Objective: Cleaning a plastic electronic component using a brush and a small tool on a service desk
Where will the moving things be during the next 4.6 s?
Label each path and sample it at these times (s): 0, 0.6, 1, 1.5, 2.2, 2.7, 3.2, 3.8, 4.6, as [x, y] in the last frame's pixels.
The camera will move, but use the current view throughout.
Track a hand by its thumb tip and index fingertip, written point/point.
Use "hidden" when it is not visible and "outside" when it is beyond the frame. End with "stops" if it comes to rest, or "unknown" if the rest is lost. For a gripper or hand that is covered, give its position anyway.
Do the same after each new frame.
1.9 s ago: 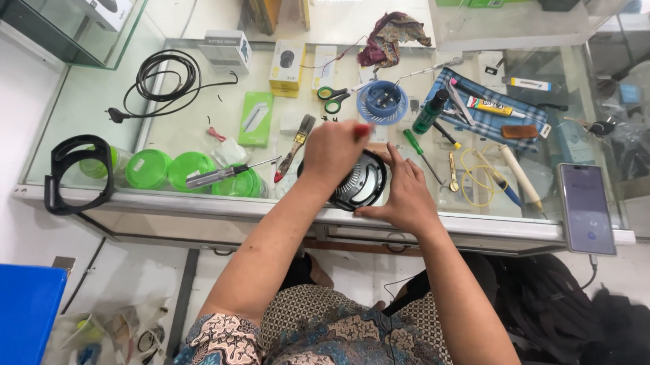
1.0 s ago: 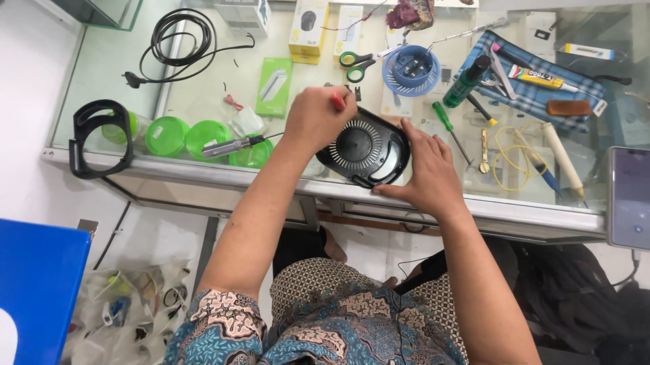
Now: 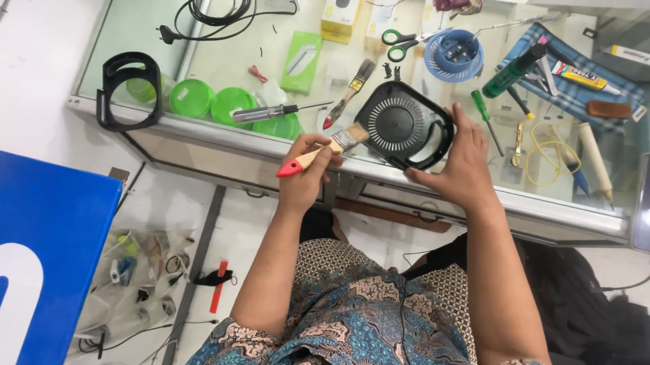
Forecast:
black plastic vented fan cover: [402, 126] [411, 137] [421, 128] [425, 127] [424, 122] [421, 119] [421, 121] [421, 121] [416, 130]
wooden paintbrush with red tip and pale bristles: [323, 151] [360, 156] [357, 148] [368, 163] [369, 152] [406, 181] [366, 154] [368, 138] [377, 109]
left hand: [329, 148]/[328, 141] [368, 165]/[374, 148] [368, 167]/[372, 142] [379, 158]/[381, 148] [384, 149]/[389, 148] [420, 178]/[422, 174] [379, 150]/[385, 144] [378, 129]/[377, 133] [377, 114]/[392, 105]
right hand: [409, 176]/[460, 105] [455, 136]/[449, 131] [477, 117]/[459, 125] [472, 127]/[464, 129] [472, 117]/[462, 123] [468, 111]/[463, 108] [470, 113]/[465, 109] [467, 115]/[468, 105] [459, 115]/[458, 106]

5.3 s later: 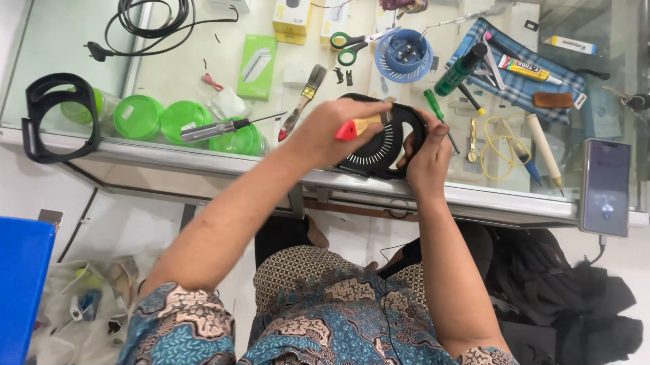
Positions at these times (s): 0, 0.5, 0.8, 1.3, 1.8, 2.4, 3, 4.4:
black plastic vented fan cover: [378, 138] [377, 139] [377, 136] [371, 137] [375, 133] [382, 118] [394, 133] [369, 140]
wooden paintbrush with red tip and pale bristles: [366, 125] [354, 129] [352, 147] [334, 139] [305, 143] [319, 171] [381, 113] [425, 151]
left hand: [382, 130]/[390, 109] [370, 128]/[382, 121] [369, 157]/[377, 157] [344, 144]/[352, 144] [317, 135]/[327, 131] [326, 170]/[333, 155] [404, 104]/[401, 101] [440, 155]/[431, 151]
right hand: [450, 126]/[408, 111] [446, 123]/[409, 113] [445, 121]/[409, 113] [413, 115]/[406, 101] [420, 116]/[417, 104] [438, 125]/[430, 105] [450, 125]/[427, 108] [472, 127]/[410, 115]

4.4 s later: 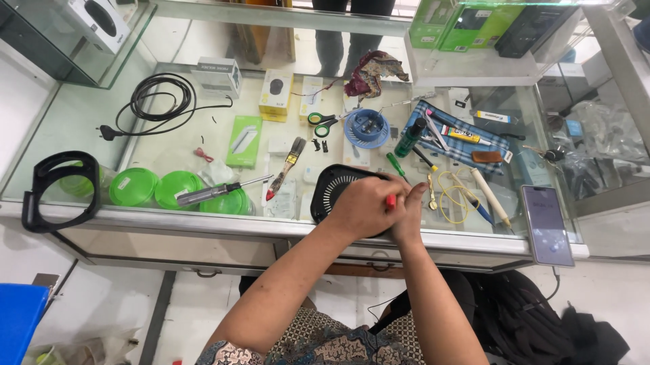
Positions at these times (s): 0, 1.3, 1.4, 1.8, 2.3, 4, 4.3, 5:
black plastic vented fan cover: [345, 196] [353, 206] [355, 201] [353, 200] [352, 203] hidden [379, 207] [416, 158]
wooden paintbrush with red tip and pale bristles: [391, 200] [376, 191] [371, 211] [368, 247] [357, 235] [320, 253] [308, 233] [328, 237]
left hand: [404, 202]/[396, 199] [395, 196]/[392, 200] [390, 216]/[388, 218] [376, 241]/[369, 241] [358, 237]/[354, 228] [331, 247]/[337, 243] [315, 228]/[329, 222] [339, 232]/[349, 218]

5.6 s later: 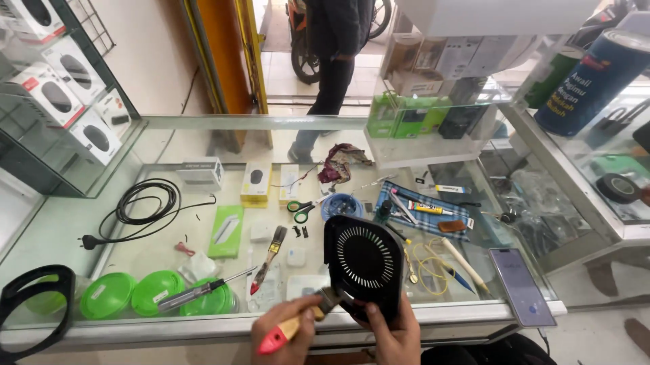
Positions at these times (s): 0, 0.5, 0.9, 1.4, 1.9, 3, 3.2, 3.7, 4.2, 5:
black plastic vented fan cover: [365, 266] [355, 283] [346, 288] [352, 280] [338, 291] [340, 274] [311, 275] [315, 277] stops
wooden paintbrush with red tip and pale bristles: [300, 322] [305, 335] [285, 326] [295, 325] [305, 320] [230, 357] [222, 357] [287, 313] [298, 275] [290, 303]
left hand: [309, 312]/[318, 297] [318, 329]/[331, 323] [302, 311]/[313, 301] [310, 319]/[322, 305] [318, 311]/[330, 307] [236, 347]/[253, 338] [229, 346]/[243, 331] [297, 308]/[298, 302] [308, 266]/[307, 274] [302, 305]/[301, 289]
right hand: [371, 305]/[382, 285] [370, 316]/[373, 297] [367, 323]/[369, 300] [369, 318]/[371, 303] [359, 327]/[358, 311] [364, 294]/[349, 272] [345, 304]/[326, 287] [341, 307]/[342, 280] [335, 306]/[342, 291] [350, 270]/[357, 254]

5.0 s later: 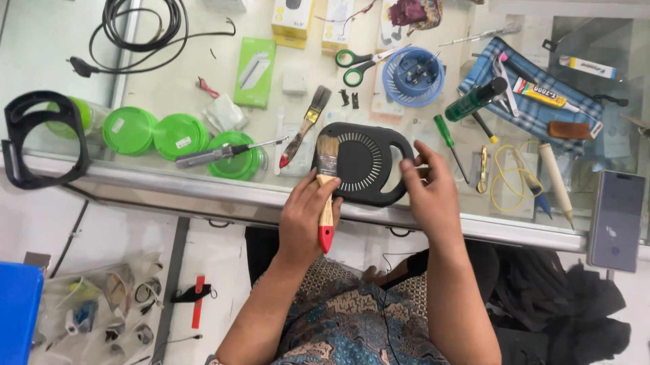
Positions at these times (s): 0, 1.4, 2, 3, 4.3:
black plastic vented fan cover: [364, 162] [396, 173] [399, 172] [400, 198] [401, 233]
wooden paintbrush with red tip and pale bristles: [326, 193] [340, 219] [357, 235] [392, 230] [400, 265]
left hand: [340, 197]/[342, 180] [355, 214]/[357, 211] [380, 235]/[381, 229] [408, 228]/[422, 218] [426, 275]/[437, 275]
right hand: [406, 163]/[418, 143] [423, 183]/[418, 193] [425, 181]/[423, 193] [502, 221]/[437, 187] [516, 224]/[430, 216]

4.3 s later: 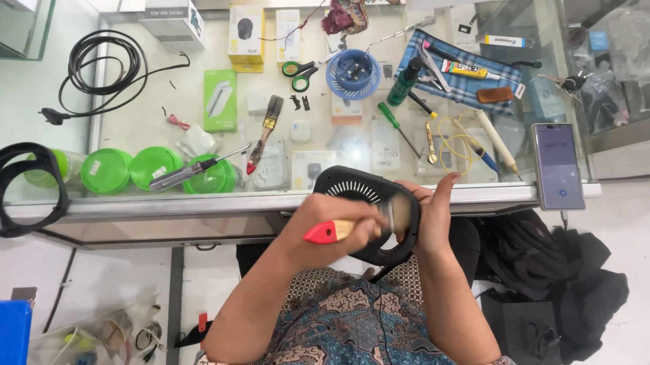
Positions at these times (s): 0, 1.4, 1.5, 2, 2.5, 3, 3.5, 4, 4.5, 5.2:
black plastic vented fan cover: [366, 211] [391, 203] [391, 198] [403, 198] [391, 203] [387, 202] [394, 197] [369, 178] [350, 168] [353, 164]
wooden paintbrush with red tip and pale bristles: [353, 226] [334, 208] [349, 239] [320, 212] [344, 217] [347, 225] [322, 223] [291, 207] [296, 187] [351, 162]
left hand: [376, 229]/[386, 228] [350, 210]/[359, 192] [370, 242]/[383, 225] [338, 206]/[346, 199] [356, 211]/[368, 210] [370, 223]/[376, 212] [355, 221]/[366, 213] [300, 199]/[311, 191] [305, 181]/[299, 170] [367, 160]/[369, 152]
right hand: [459, 179]/[388, 190] [477, 267]/[408, 228] [470, 273]/[407, 226] [502, 211]/[432, 218] [483, 206]/[423, 215] [477, 247]/[406, 231] [444, 280]/[409, 226] [354, 217]/[381, 203] [346, 209]/[388, 156] [345, 210]/[401, 143]

